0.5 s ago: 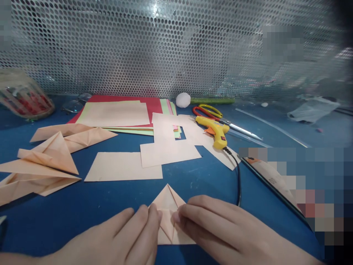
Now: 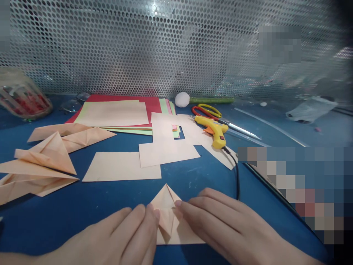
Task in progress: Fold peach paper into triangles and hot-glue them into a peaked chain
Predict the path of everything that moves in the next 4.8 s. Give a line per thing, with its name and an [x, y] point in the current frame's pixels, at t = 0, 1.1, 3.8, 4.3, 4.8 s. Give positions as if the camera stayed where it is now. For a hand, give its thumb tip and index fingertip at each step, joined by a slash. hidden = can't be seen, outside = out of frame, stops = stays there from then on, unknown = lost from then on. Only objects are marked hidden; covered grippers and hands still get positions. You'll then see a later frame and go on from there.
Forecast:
folded peach paper triangle: [167, 217] [167, 218] [169, 217] [167, 224] [164, 230]
yellow hot glue gun: [213, 129] [213, 129] [213, 129] [214, 126] [217, 120]
right hand: [198, 221]/[176, 215] [197, 222]/[184, 232] [196, 237]/[172, 230] [216, 129]/[220, 127] [211, 134]/[213, 132]

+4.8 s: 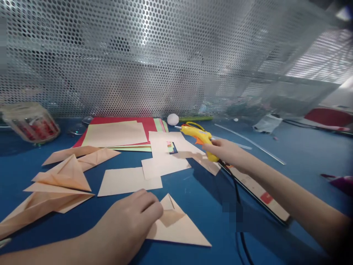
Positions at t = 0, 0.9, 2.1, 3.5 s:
folded peach paper triangle: [171, 224] [163, 200] stops
yellow hot glue gun: [201, 138] [204, 171] [200, 176] [200, 183]
left hand: [140, 210]/[152, 227] [153, 216]/[162, 190] [156, 220]/[164, 184] [158, 218]/[164, 182]
right hand: [198, 148]/[199, 146] [210, 181]/[214, 181] [203, 184]/[210, 193] [211, 187]/[218, 202]

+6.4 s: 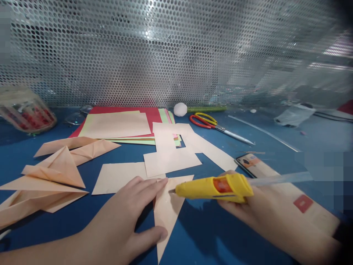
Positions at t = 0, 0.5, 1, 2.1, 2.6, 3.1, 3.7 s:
yellow hot glue gun: hidden [219, 201] [222, 187] [221, 187] [222, 188] [239, 189] [240, 188]

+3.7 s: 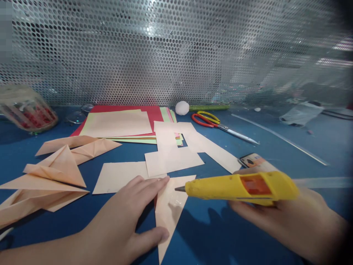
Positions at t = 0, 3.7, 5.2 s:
yellow hot glue gun: [244, 188] hidden [223, 174]

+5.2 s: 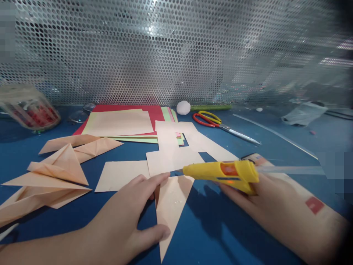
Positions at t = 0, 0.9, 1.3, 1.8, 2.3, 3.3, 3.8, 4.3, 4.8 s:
folded peach paper triangle: [171, 206] [172, 200] [171, 192] [173, 191] [179, 199] [178, 212] [180, 212] stops
yellow hot glue gun: [225, 173] [215, 146] [212, 148] [215, 148] stops
left hand: [166, 224]/[170, 177] [155, 210]/[181, 197] [163, 229]/[173, 198] [162, 218]/[166, 185] [161, 221]/[173, 192] [159, 196]/[168, 222] [161, 233]/[184, 222] [165, 224]/[185, 229] [170, 227]/[187, 230]
right hand: [219, 175]/[238, 187] [225, 160]/[219, 143] [220, 165]/[211, 150] [207, 187]/[196, 165] [206, 198]/[190, 172] [212, 209]/[187, 203] [207, 213]/[189, 215] [202, 224]/[192, 223] [201, 228]/[191, 227]

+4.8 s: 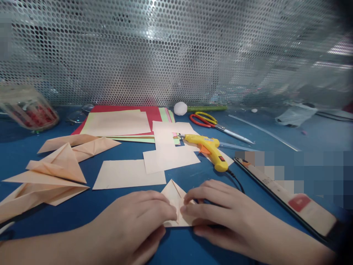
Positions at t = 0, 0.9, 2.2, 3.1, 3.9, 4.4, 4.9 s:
folded peach paper triangle: [176, 207] [175, 208] [173, 207] [172, 208] [110, 189] stops
left hand: [163, 219]/[179, 222] [169, 238]/[180, 226] [165, 235]/[176, 227] [165, 246]/[171, 220] unknown
right hand: [193, 221]/[184, 221] [193, 223]/[181, 227] [198, 222]/[176, 225] [195, 225]/[173, 226] [195, 231]/[174, 216] [195, 240]/[166, 219] [191, 239]/[163, 226]

